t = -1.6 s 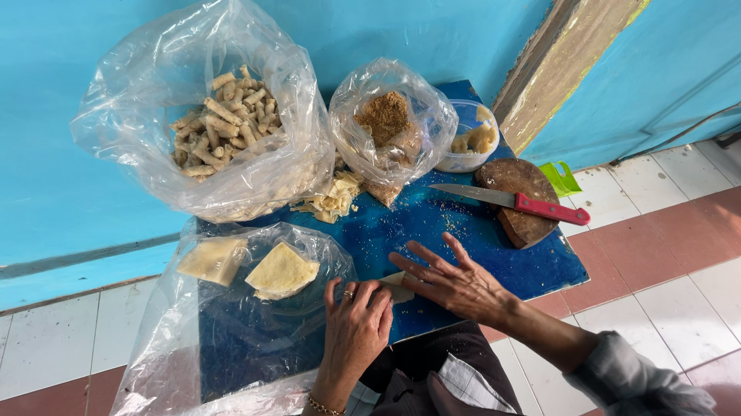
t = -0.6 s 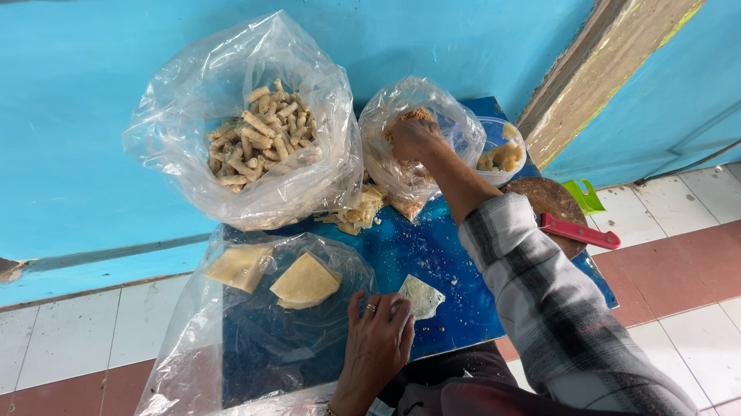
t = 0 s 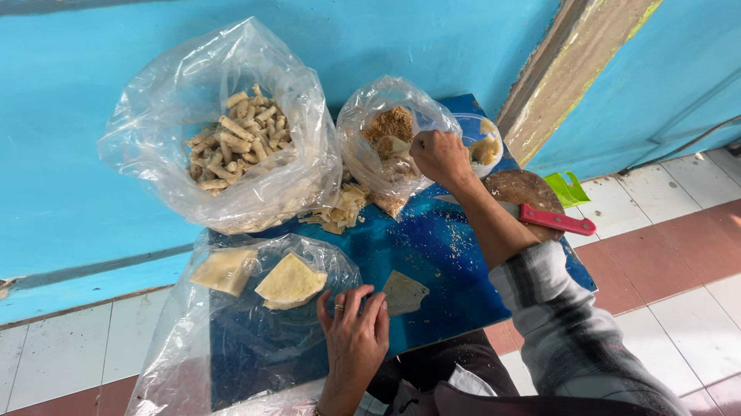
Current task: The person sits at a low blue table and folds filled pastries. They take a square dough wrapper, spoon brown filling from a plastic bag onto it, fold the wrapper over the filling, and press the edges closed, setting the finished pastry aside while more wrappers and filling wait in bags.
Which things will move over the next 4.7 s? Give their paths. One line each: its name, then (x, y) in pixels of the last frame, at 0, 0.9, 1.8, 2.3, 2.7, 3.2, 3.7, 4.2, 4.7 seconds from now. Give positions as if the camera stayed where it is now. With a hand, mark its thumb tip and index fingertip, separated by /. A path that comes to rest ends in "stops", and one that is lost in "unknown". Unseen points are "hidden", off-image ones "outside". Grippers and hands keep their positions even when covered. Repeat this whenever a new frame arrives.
small translucent plastic spoon: (399, 147) (407, 289) (423, 214) (373, 142) stops
left hand: (384, 307)/(382, 298) (394, 309)/(382, 282) (388, 313)/(382, 299) (380, 310)/(373, 310) (382, 308)/(377, 309) (393, 304)/(391, 299) (397, 313)/(397, 300) (399, 304)/(397, 297) (388, 295)/(390, 290)
right hand: (416, 145)/(414, 149) (440, 290)/(435, 281) (464, 232)/(450, 214) (417, 141)/(414, 142) (417, 289)/(426, 279) (415, 296)/(422, 288) (411, 320)/(405, 296) (400, 294)/(403, 284) (400, 294)/(400, 288)

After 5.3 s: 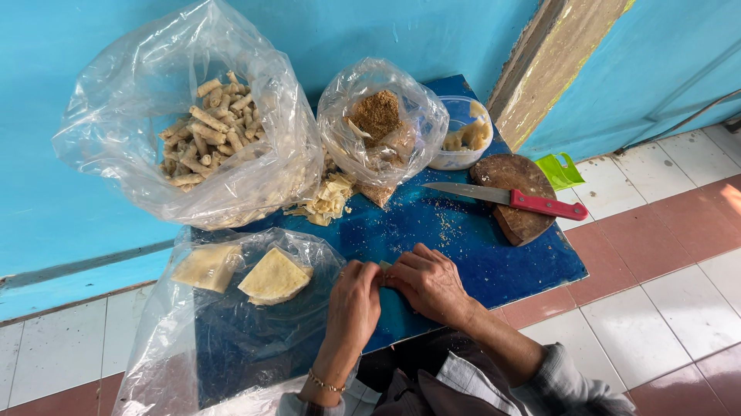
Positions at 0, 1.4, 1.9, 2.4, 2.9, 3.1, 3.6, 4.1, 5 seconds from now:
thin square dough wrapper: hidden hidden hidden hidden (277, 258) (305, 228) (384, 274) (390, 277) (390, 277)
left hand: (377, 279)/(377, 276) (372, 264)/(372, 253) (255, 313)/(252, 299) (264, 293)/(251, 281) (294, 292)/(282, 275) (293, 292)/(282, 273) (366, 301)/(362, 282) (381, 303)/(380, 288) (383, 298)/(382, 287)
right hand: (390, 284)/(390, 279) (394, 277)/(384, 260) (380, 203)/(375, 187) (281, 285)/(276, 268) (283, 254)/(284, 247) (315, 218)/(312, 223) (407, 306)/(387, 288) (473, 139)/(465, 141) (479, 136)/(475, 134)

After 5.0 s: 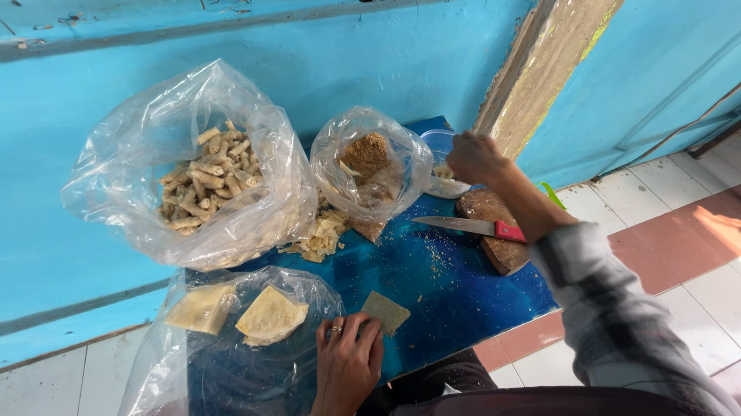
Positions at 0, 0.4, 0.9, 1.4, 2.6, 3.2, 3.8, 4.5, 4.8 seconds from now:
small translucent plastic spoon: (348, 170) (348, 170) (348, 170) (348, 170) hidden (371, 163) (384, 270) (386, 314) (385, 312)
left hand: (378, 336)/(377, 324) (380, 336)/(378, 322) (382, 335)/(379, 324) (381, 335)/(379, 323) (363, 322)/(359, 326) (366, 323)/(362, 318) (363, 329)/(355, 311) stops
right hand: (462, 172)/(458, 171) (409, 303)/(381, 295) (400, 301)/(374, 290) (426, 281)/(401, 277) (371, 170)/(372, 176) (382, 163)/(384, 166) (406, 263)/(402, 259) (419, 320)/(401, 301) (421, 308)/(402, 289)

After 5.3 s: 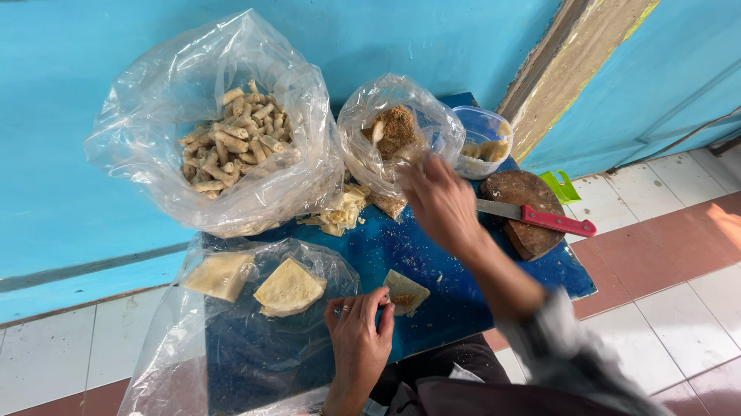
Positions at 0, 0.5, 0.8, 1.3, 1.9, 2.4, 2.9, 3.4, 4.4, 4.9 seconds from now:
thin square dough wrapper: (404, 294) (398, 293) (395, 291) (393, 288) (391, 285) (389, 283) (389, 281) (390, 280) (385, 270) hidden
left hand: (391, 307)/(385, 289) (393, 314)/(388, 293) (387, 316)/(386, 294) (383, 304)/(384, 297) (389, 302)/(388, 295) (389, 300)/(388, 292) (383, 294)/(384, 282) (385, 288)/(381, 278) (382, 267)/(377, 272) (274, 299)/(257, 283)
right hand: (408, 188)/(406, 172) (413, 298)/(417, 286) (403, 320)/(401, 290) (399, 319)/(393, 297) (401, 301)/(398, 291) (392, 288)/(397, 279) (391, 282)/(397, 278) (397, 281)/(398, 275) (391, 283)/(384, 260) (275, 133)/(225, 88)

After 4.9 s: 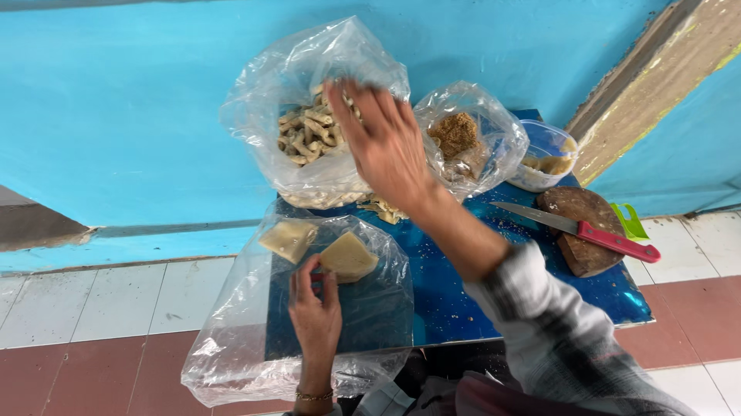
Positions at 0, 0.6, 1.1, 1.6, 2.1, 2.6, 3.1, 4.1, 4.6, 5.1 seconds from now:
thin square dough wrapper: hidden hidden (336, 248) (433, 278) (443, 291) (449, 293) (449, 293) (455, 289) stops
left hand: (329, 275)/(317, 258) (336, 275)/(325, 261) (353, 281)/(348, 261) (379, 294)/(381, 273) (428, 303)/(426, 279) (423, 308)/(431, 291) (432, 317)/(441, 299) (436, 311)/(441, 295) (436, 312)/(441, 295) (438, 318)/(442, 297)
right hand: (360, 123)/(330, 81) (351, 263)/(349, 254) (348, 244)/(347, 239) (454, 294)/(440, 285) (462, 315)/(453, 297) (511, 197)/(526, 184) (530, 177)/(536, 168) (475, 286)/(444, 266) (500, 206)/(491, 192) (440, 153)/(443, 147)

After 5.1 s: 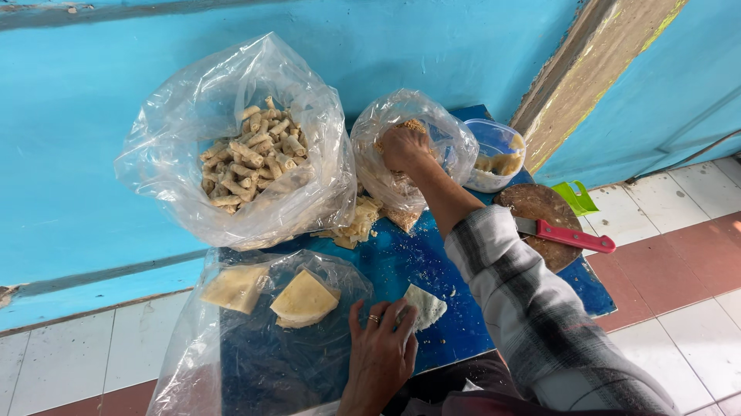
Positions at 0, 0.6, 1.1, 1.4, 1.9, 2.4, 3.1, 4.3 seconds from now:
small translucent plastic spoon: (393, 154) (403, 152) (419, 261) (418, 304) (425, 282) (414, 233) (400, 166) (400, 166)
left hand: (411, 334)/(411, 311) (405, 326)/(411, 304) (389, 313)/(390, 293) (400, 331)/(406, 305) (393, 333)/(393, 321) (393, 327)/(386, 323) (396, 322)/(385, 319) (407, 322)/(401, 311)
right hand: (392, 156)/(394, 150) (424, 154)/(428, 168) (444, 259)/(440, 267) (440, 298)/(440, 293) (451, 279)/(448, 280) (403, 160)/(408, 150) (431, 309)/(434, 297) (423, 312)/(425, 291)

